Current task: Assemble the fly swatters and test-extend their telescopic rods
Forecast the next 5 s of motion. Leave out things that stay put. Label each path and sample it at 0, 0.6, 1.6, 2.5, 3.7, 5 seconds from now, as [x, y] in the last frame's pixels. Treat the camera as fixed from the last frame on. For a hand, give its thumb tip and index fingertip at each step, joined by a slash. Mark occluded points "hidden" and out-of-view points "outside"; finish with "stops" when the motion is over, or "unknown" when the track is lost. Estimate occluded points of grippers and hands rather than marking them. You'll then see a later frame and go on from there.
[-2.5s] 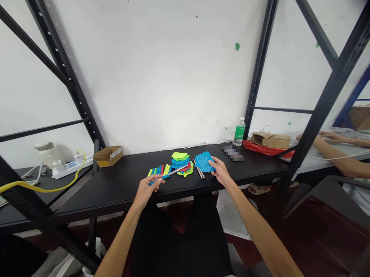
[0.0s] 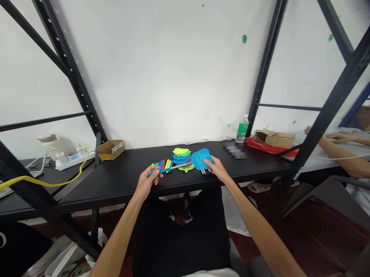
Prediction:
left hand: [160, 170]/[159, 169] [162, 172]/[161, 169] [163, 172]/[164, 179] [163, 170]/[165, 173] [162, 170]/[162, 179] [167, 174]/[167, 178]

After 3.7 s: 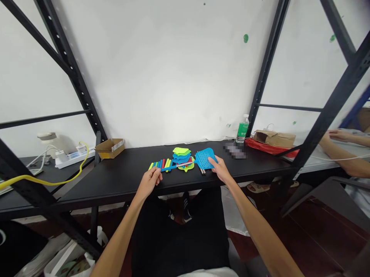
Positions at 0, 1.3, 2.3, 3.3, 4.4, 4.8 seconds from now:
blue swatter head: [205, 158] [203, 160] hidden [156, 153] stops
blue handle with metal rod: [175, 167] [174, 169] hidden [150, 168] [152, 168] [153, 166]
right hand: [208, 159]/[208, 161] [207, 158]/[207, 161] [209, 157]/[205, 158] [208, 158]/[204, 159] [204, 170]/[208, 173] [205, 171]/[209, 175]

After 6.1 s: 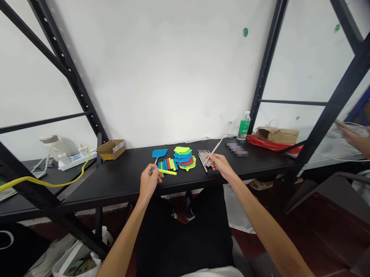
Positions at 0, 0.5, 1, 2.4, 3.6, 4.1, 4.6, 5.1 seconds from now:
yellow swatter handle: [167, 172] [171, 171] [170, 168] [175, 171] [174, 172] [175, 169] stops
telescopic metal rod: [214, 150] [211, 157] [205, 160] [201, 162] [200, 163] [197, 164] [197, 165] [196, 161]
left hand: [159, 169]/[159, 171] [164, 172]/[161, 171] [167, 174]/[162, 172] [171, 174]/[173, 170] [170, 173]/[172, 169] [167, 168]/[171, 173] stops
right hand: [208, 155]/[207, 158] [210, 154]/[206, 158] [210, 155]/[207, 160] [209, 157]/[208, 159] [207, 160]/[205, 159] stops

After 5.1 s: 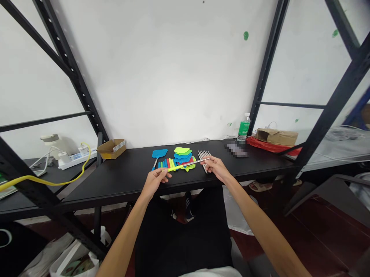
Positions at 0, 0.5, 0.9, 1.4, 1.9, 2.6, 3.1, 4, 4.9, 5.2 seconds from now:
yellow swatter handle: [173, 168] [175, 169] [174, 169] [170, 169] [168, 168] [169, 170] [171, 170] [169, 170] [172, 172] [170, 175]
telescopic metal rod: [196, 162] [197, 163] [196, 165] [192, 164] [190, 165] [190, 167] [191, 167] [189, 167] [192, 168] [190, 170]
left hand: [168, 169]/[170, 172] [168, 169]/[170, 173] [168, 170]/[170, 172] [166, 168]/[167, 170] [163, 167]/[165, 168] [165, 169]/[166, 169] [166, 170]/[167, 169] [165, 169]/[166, 169] [169, 173]/[170, 172] [173, 175]/[174, 174]
right hand: [205, 161]/[203, 159] [204, 162]/[202, 163] [202, 163]/[203, 168] [202, 163]/[200, 165] [202, 163]/[201, 164] [200, 164]/[200, 167] [201, 163]/[201, 168] [199, 165]/[199, 168] [201, 163]/[204, 172] [200, 164]/[199, 172]

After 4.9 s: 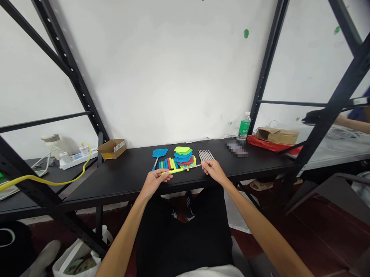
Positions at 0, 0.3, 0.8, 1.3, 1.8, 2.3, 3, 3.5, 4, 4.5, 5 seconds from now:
yellow swatter handle: [173, 172] [171, 175] [166, 172] [162, 170] stops
telescopic metal rod: [193, 167] [190, 169] [185, 162] [181, 158] [180, 158] [180, 158] [180, 158] [181, 158] [180, 158] [181, 158] [182, 161]
yellow swatter head: [183, 149] [183, 149] [183, 149] [183, 149] [181, 151] [182, 151] [217, 149] [227, 152] [226, 152] [222, 150] [212, 156]
left hand: [169, 172]/[171, 171] [173, 175]/[174, 173] [167, 169]/[170, 171] [162, 168]/[166, 170] [162, 168]/[165, 169] [162, 168]/[165, 169] [162, 168]/[165, 169] [163, 167]/[165, 168] [163, 167]/[165, 167] [163, 167]/[165, 167] [165, 171]/[166, 167]
right hand: [202, 162]/[204, 171] [200, 163]/[200, 171] [206, 158]/[206, 166] [184, 153]/[186, 146] [182, 156]/[185, 154] [183, 151]/[186, 151] [223, 147]/[224, 144] [230, 154]/[232, 150] [230, 160]/[229, 155] [230, 148]/[231, 146] [219, 151]/[217, 150]

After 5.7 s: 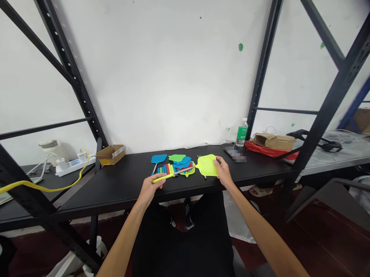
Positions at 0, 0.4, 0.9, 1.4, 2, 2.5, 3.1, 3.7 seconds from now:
yellow swatter handle: [163, 178] [163, 179] [164, 179] [166, 181] [167, 182] [168, 182] [140, 171] [145, 178]
telescopic metal rod: [183, 171] [184, 172] [184, 174] [186, 175] [186, 176] [186, 177] [149, 159] [150, 168]
yellow swatter head: [208, 165] [208, 166] [207, 166] [207, 167] [206, 167] [205, 169] [158, 148] [155, 158]
left hand: [166, 180]/[167, 175] [167, 180]/[167, 176] [167, 180]/[168, 177] [170, 182]/[171, 179] [172, 182]/[174, 180] [173, 182]/[174, 180] [143, 171]/[146, 167] [146, 180]/[149, 177]
right hand: [214, 160]/[213, 159] [215, 160]/[212, 158] [212, 162]/[209, 159] [211, 163]/[209, 159] [209, 165]/[207, 159] [208, 166]/[206, 160] [210, 163]/[207, 159] [207, 166]/[206, 169]

